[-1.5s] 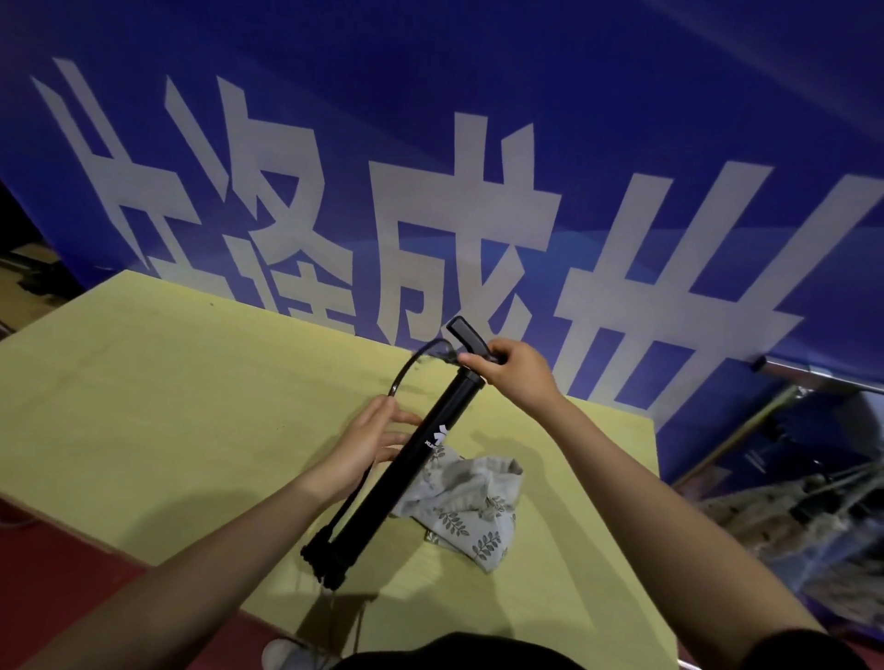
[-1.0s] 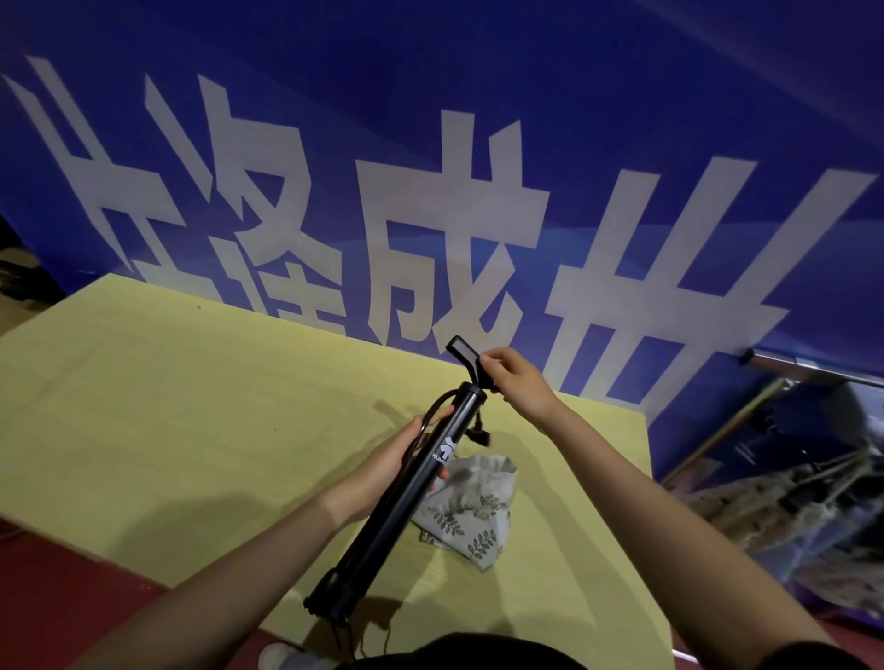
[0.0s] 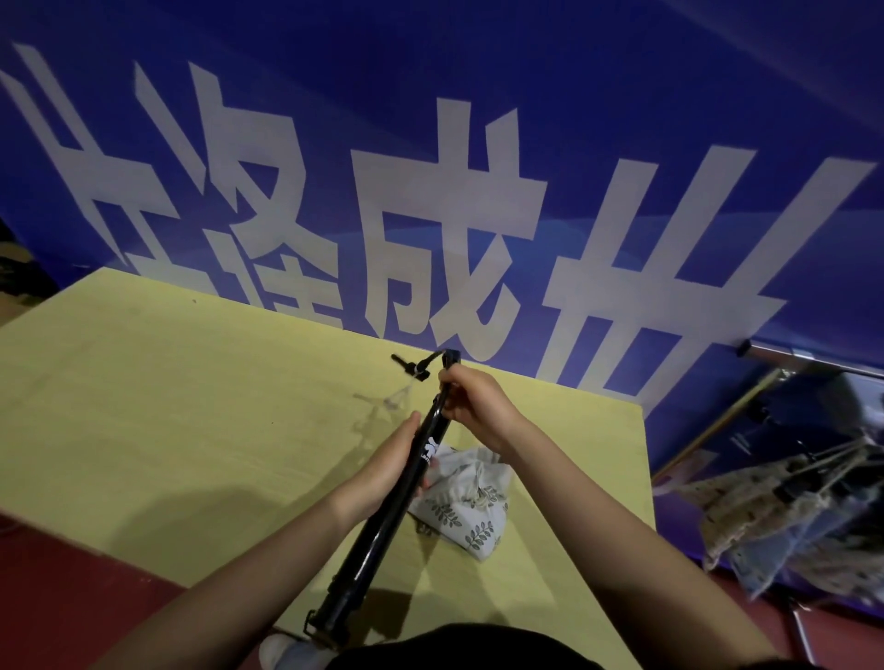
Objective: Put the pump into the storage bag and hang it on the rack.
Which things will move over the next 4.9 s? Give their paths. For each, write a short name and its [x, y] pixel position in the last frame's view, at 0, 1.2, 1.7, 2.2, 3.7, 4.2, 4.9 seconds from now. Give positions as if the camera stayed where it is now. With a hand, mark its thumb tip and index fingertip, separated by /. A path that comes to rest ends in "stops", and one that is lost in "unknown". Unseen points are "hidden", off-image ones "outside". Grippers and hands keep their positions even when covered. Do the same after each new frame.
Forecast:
black hand air pump: [396, 503] [390, 514] [398, 524] [401, 515] [523, 376] [535, 405] [537, 409]
left hand: [421, 411]/[437, 450] [446, 438]/[452, 460] [451, 447]/[456, 481] [461, 451]/[460, 482] [442, 388]/[446, 399] [453, 416]/[462, 427] [434, 462]/[424, 475]
right hand: [440, 380]/[451, 386] [470, 371]/[460, 376] [484, 390]/[481, 416] [485, 422]/[496, 443] [569, 374]/[550, 395] [514, 397]/[505, 408] [506, 419]/[507, 415]

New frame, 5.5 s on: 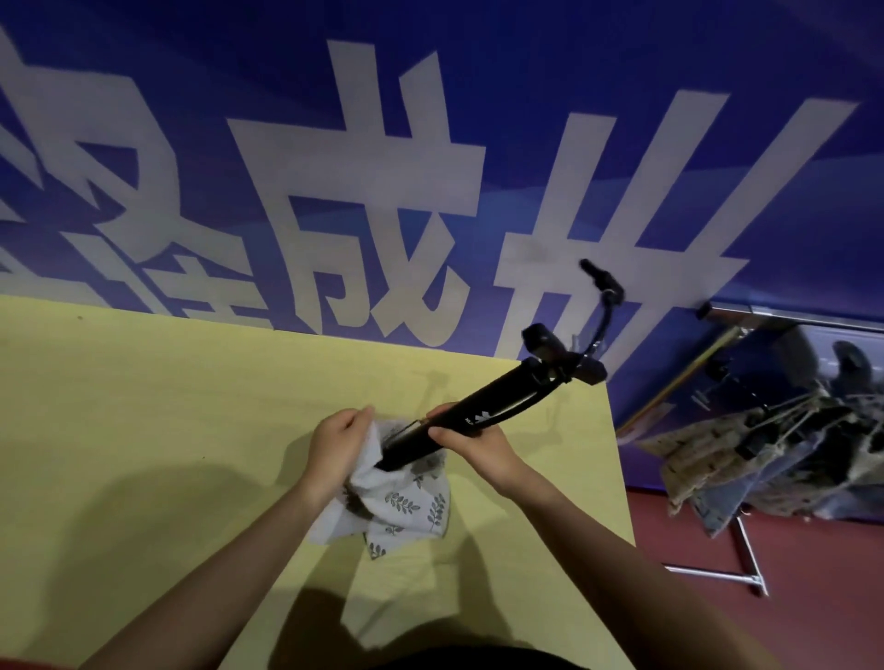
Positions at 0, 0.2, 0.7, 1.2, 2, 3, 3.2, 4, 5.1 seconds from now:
black hand air pump: [477, 412] [461, 423] [414, 441] [382, 458] [347, 425] [434, 434] [416, 429] [387, 398] [361, 398]
white leaf-print drawstring bag: [389, 495] [387, 499] [392, 559] [416, 567] [407, 494] [432, 551] [419, 540] [419, 513] [345, 492]
left hand: [372, 408]/[357, 439] [373, 389]/[384, 404] [352, 366]/[377, 375] [358, 380]/[358, 399] [372, 403]/[355, 406] [325, 355]/[356, 352] [364, 364]/[379, 336] [384, 361]/[370, 321] [369, 369]/[349, 376]
right hand: [433, 431]/[431, 420] [414, 458]/[412, 446] [413, 459]/[412, 418] [470, 431]/[450, 435] [456, 396]/[455, 417] [466, 367]/[463, 389] [454, 367]/[457, 387] [489, 411]/[507, 445] [501, 393]/[489, 407]

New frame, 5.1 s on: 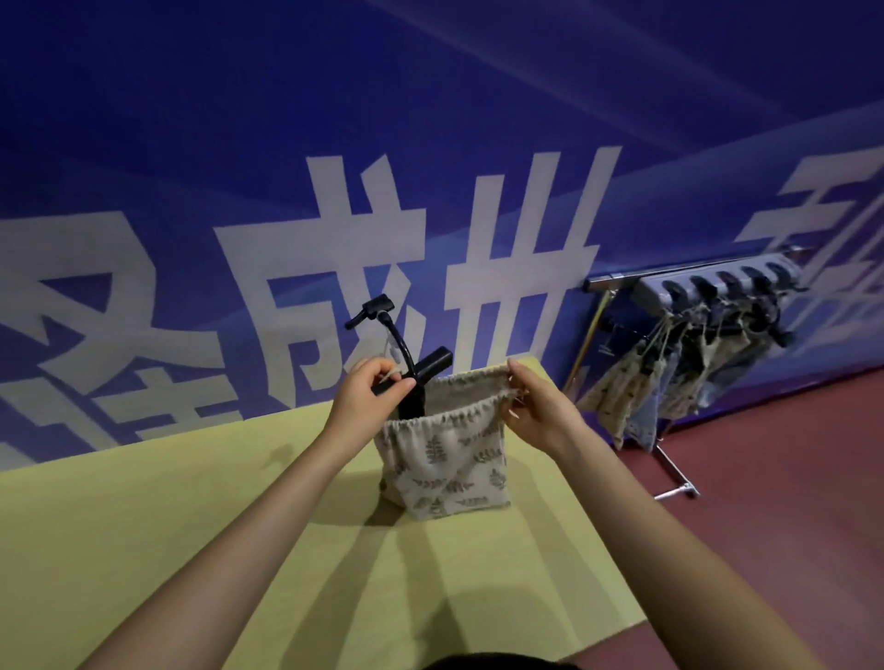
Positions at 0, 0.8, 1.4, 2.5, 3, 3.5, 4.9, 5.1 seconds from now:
black hand air pump: [412, 401] [371, 420] [367, 431] [399, 418] [427, 430] [474, 436] [723, 368] [752, 369]
white leaf-print drawstring bag: [445, 453] [363, 479] [356, 482] [406, 475] [422, 491] [462, 499] [761, 400] [764, 389]
left hand: [409, 378]/[398, 387] [331, 324]/[324, 347] [335, 340]/[343, 369] [385, 389]/[370, 340] [416, 394]/[401, 347] [463, 401]/[447, 361] [664, 316]/[685, 314] [704, 296]/[721, 287]
right hand: [505, 363]/[502, 374] [429, 378]/[416, 371] [376, 433]/[395, 444] [434, 358]/[417, 348] [463, 391]/[453, 375] [490, 403]/[484, 410] [704, 316]/[702, 324] [738, 317]/[739, 325]

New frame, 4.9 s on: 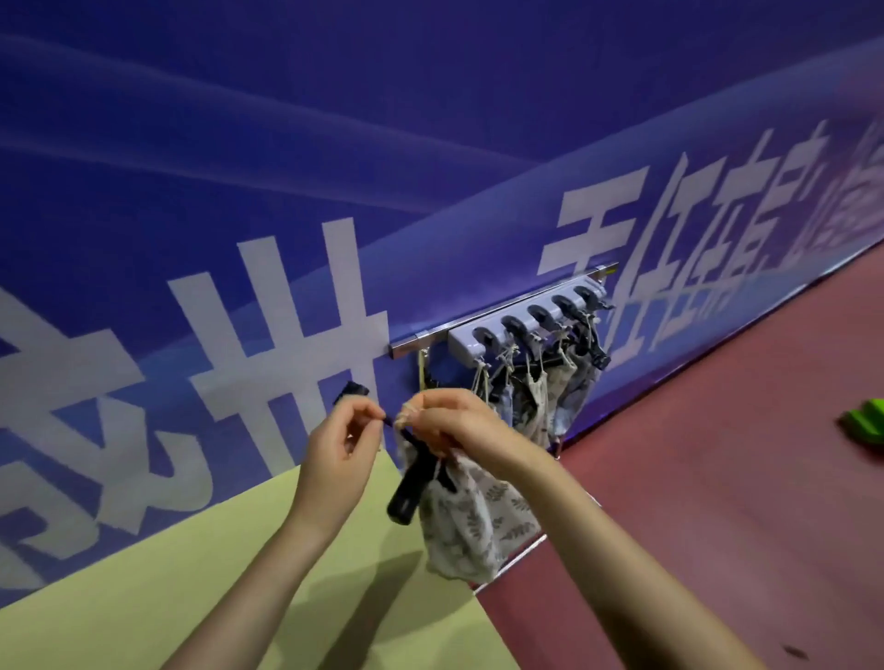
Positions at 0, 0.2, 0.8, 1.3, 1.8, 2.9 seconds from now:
black hand air pump: [435, 477] [464, 472] [610, 401] [674, 365] [653, 326] [618, 330]
white leaf-print drawstring bag: [470, 514] [475, 496] [634, 441] [685, 379] [660, 340] [618, 344]
left hand: [377, 420]/[385, 420] [413, 389]/[426, 376] [596, 366]/[592, 371] [649, 343]/[646, 349] [631, 308]/[636, 312] [600, 313]/[605, 323]
right hand: [404, 418]/[402, 429] [446, 410]/[446, 419] [617, 365]/[619, 373] [679, 339]/[684, 344] [649, 299]/[649, 303] [600, 311]/[615, 313]

